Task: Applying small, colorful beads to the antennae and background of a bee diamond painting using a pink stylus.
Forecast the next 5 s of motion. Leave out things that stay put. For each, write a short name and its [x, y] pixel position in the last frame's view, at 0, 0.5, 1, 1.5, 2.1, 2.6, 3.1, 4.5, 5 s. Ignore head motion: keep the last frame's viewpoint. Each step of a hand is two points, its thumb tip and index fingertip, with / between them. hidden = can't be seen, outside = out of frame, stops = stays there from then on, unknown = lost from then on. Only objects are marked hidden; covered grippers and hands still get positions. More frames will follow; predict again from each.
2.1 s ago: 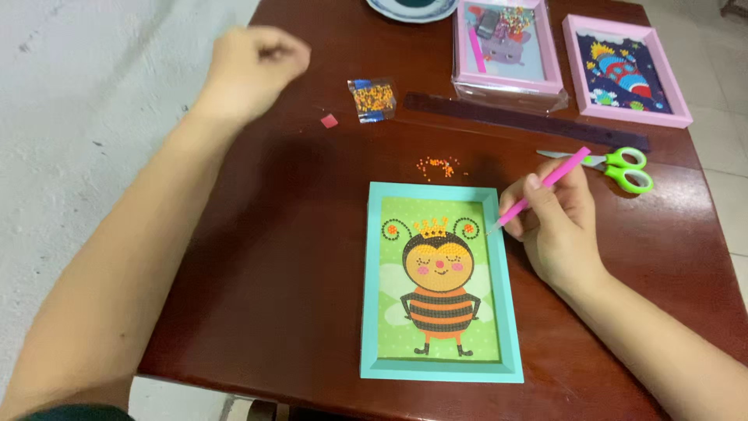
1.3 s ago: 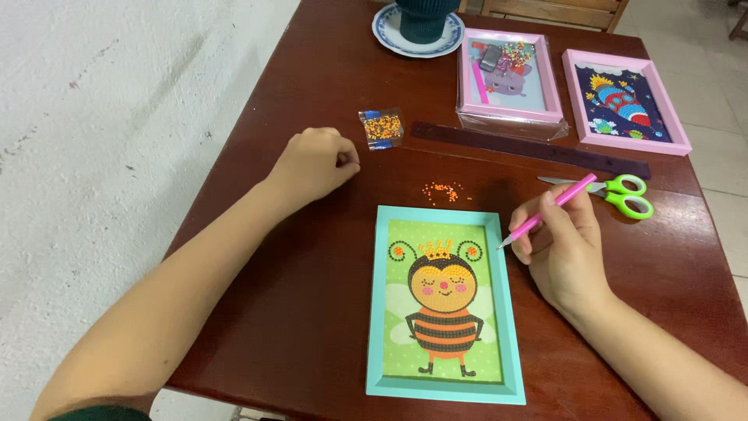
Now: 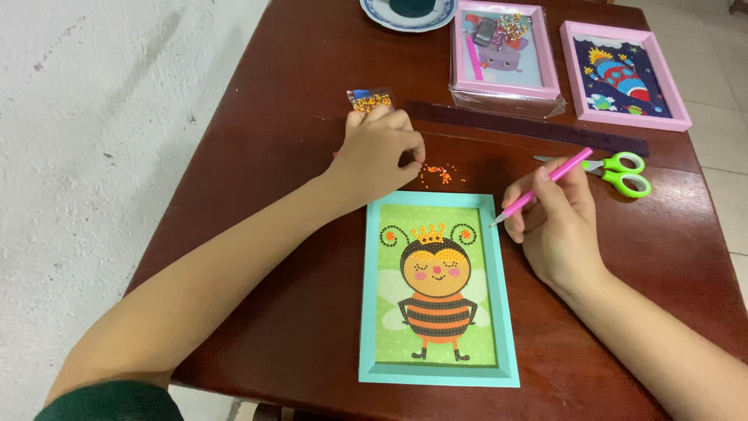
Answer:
pink stylus pen: [541, 187] [544, 188] [550, 186] [548, 158] [489, 225] [498, 227] [497, 232] [509, 268] [504, 269]
small red wax square: [335, 153] [341, 156] [345, 157] [400, 164] [427, 196] [427, 194] [432, 191] [422, 195] [421, 196]
left hand: [413, 168]/[409, 165] [356, 164]/[345, 146] [345, 166]/[344, 156] [402, 167]/[408, 159] [433, 220]/[433, 204] [440, 219]/[440, 210] [442, 212]/[445, 213] stops
right hand: [543, 171]/[543, 175] [549, 170]/[547, 172] [557, 168]/[554, 173] [516, 168]/[533, 156] [441, 215]/[438, 200] [451, 216]/[447, 207] [454, 218]/[450, 212] [473, 247]/[484, 241] [467, 248]/[485, 249]

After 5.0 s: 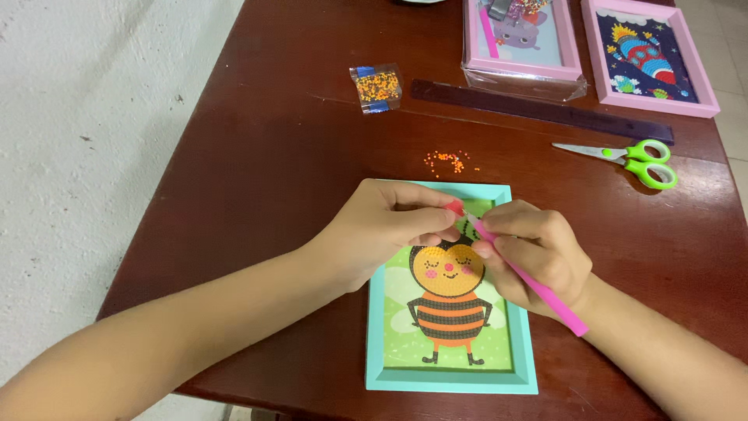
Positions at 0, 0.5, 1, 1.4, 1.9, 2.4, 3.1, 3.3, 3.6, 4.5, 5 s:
pink stylus pen: [525, 274] [524, 272] [527, 271] [519, 279] [543, 255] [557, 169] [561, 158] [581, 140] [586, 131] [488, 116] [470, 122]
left hand: [457, 217]/[465, 211] [456, 218]/[465, 213] [461, 220]/[467, 212] [456, 223]/[464, 216] [462, 217]/[472, 213] [461, 206]/[467, 207] [386, 120]/[393, 139] [361, 102]/[357, 99] [346, 117]/[340, 124] [344, 117]/[336, 134] [338, 118]/[332, 130]
right hand: [484, 250]/[502, 250] [482, 250]/[511, 256] [486, 246]/[498, 241] [475, 243]/[492, 245] [490, 234]/[504, 233] [551, 153]/[544, 184] [566, 138]/[543, 166] [586, 118]/[570, 156] [588, 109]/[574, 149] [454, 121]/[460, 130] [440, 129]/[449, 137]

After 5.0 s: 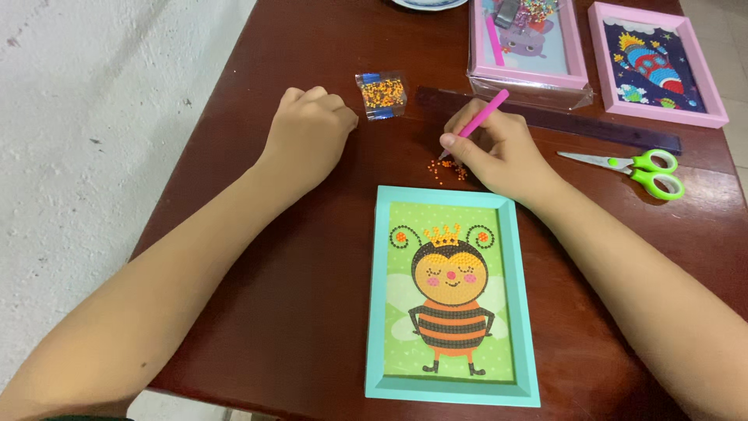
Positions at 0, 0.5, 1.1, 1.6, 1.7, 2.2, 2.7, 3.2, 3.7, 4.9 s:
pink stylus pen: [473, 125] [520, 92] [574, 178] [542, 230] [539, 234] [535, 238] [531, 240] [536, 229] [578, 171] [599, 170]
left hand: [343, 120]/[338, 132] [355, 121]/[352, 121] [411, 173]/[394, 179] [405, 187]/[385, 192] [405, 187]/[383, 191] [406, 186]/[386, 189] [405, 183]/[382, 190] [404, 184]/[383, 190] [418, 163]/[430, 171] [449, 145]/[475, 151]
right hand: [444, 132]/[453, 139] [495, 92]/[497, 104] [536, 183]/[547, 193] [498, 235]/[514, 248] [495, 236]/[514, 251] [490, 240]/[513, 259] [488, 240]/[511, 256] [494, 238]/[516, 252] [541, 179]/[567, 192] [563, 163]/[567, 175]

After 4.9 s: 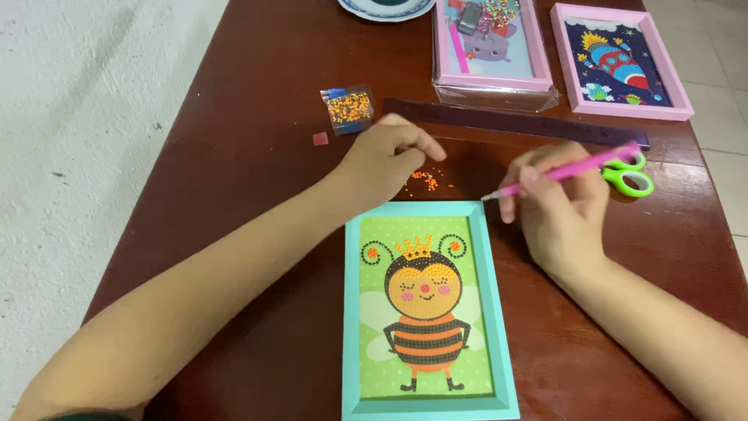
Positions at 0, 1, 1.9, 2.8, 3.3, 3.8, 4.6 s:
pink stylus pen: [561, 173] [548, 176] [547, 180] [528, 210] stops
left hand: [416, 156]/[443, 160] [391, 161]/[424, 168] [406, 142]/[438, 152] [453, 165]/[462, 166] [456, 168]/[464, 171] stops
right hand: [526, 168]/[531, 180] [511, 170]/[520, 164] [512, 174]/[522, 167] [492, 195]/[502, 194] [491, 196]/[501, 193] [493, 196]/[504, 195] [488, 195]/[494, 191]

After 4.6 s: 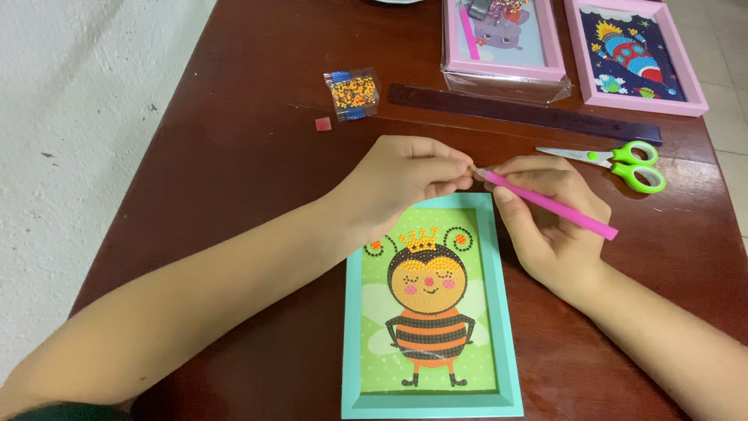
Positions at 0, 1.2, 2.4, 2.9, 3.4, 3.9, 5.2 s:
pink stylus pen: [543, 201] [527, 216] [446, 241] [443, 242] [441, 243] [435, 243] [568, 101]
left hand: [467, 164]/[473, 166] [367, 199]/[353, 194] [387, 192]/[372, 185] [388, 192]/[373, 183] [389, 192]/[372, 186] [387, 193]/[372, 185] [352, 125]/[355, 65]
right hand: [502, 188]/[508, 183] [483, 237]/[486, 231] [409, 254]/[409, 261] [408, 255]/[408, 260] [407, 256]/[406, 264] [398, 256]/[399, 263] [539, 109]/[550, 110]

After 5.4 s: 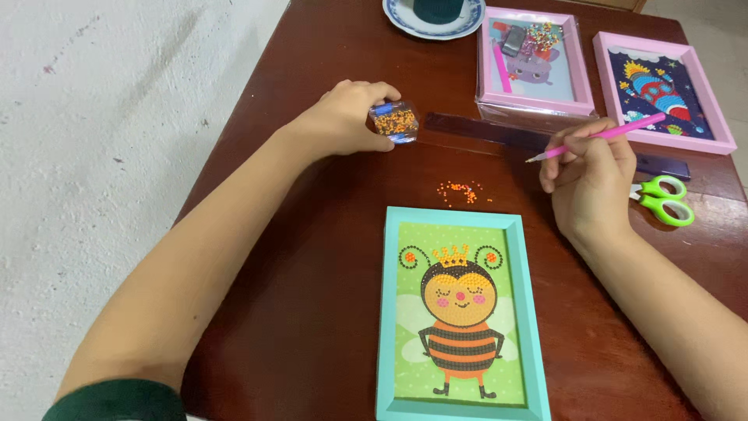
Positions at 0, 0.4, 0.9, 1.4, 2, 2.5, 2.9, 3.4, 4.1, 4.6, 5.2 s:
pink stylus pen: [596, 138] [594, 138] [590, 137] [571, 142] [530, 165] [520, 167] [546, 150] [557, 147] [555, 146] [555, 147] [543, 152]
small plastic bag of orange beads: [395, 122] [408, 138] [436, 159] [439, 162] [442, 160] [442, 162] [444, 158] [443, 133] [394, 134] [403, 139] [389, 128]
left hand: [389, 148]/[397, 100] [398, 161]/[413, 119] [412, 185]/[436, 166] [415, 180]/[434, 171] [416, 180]/[438, 167] [416, 182]/[437, 166] [414, 174]/[434, 149] [417, 139]/[430, 127] [373, 146]/[386, 135] [371, 152]/[393, 148] [440, 164]/[443, 185]
right hand: [567, 144]/[579, 146] [566, 144]/[577, 145] [562, 145]/[574, 142] [536, 145]/[544, 148] [504, 157]/[489, 154] [498, 157]/[482, 159] [520, 146]/[516, 136] [527, 143]/[527, 139] [527, 143]/[526, 138] [525, 143]/[525, 140] [515, 159]/[515, 158]

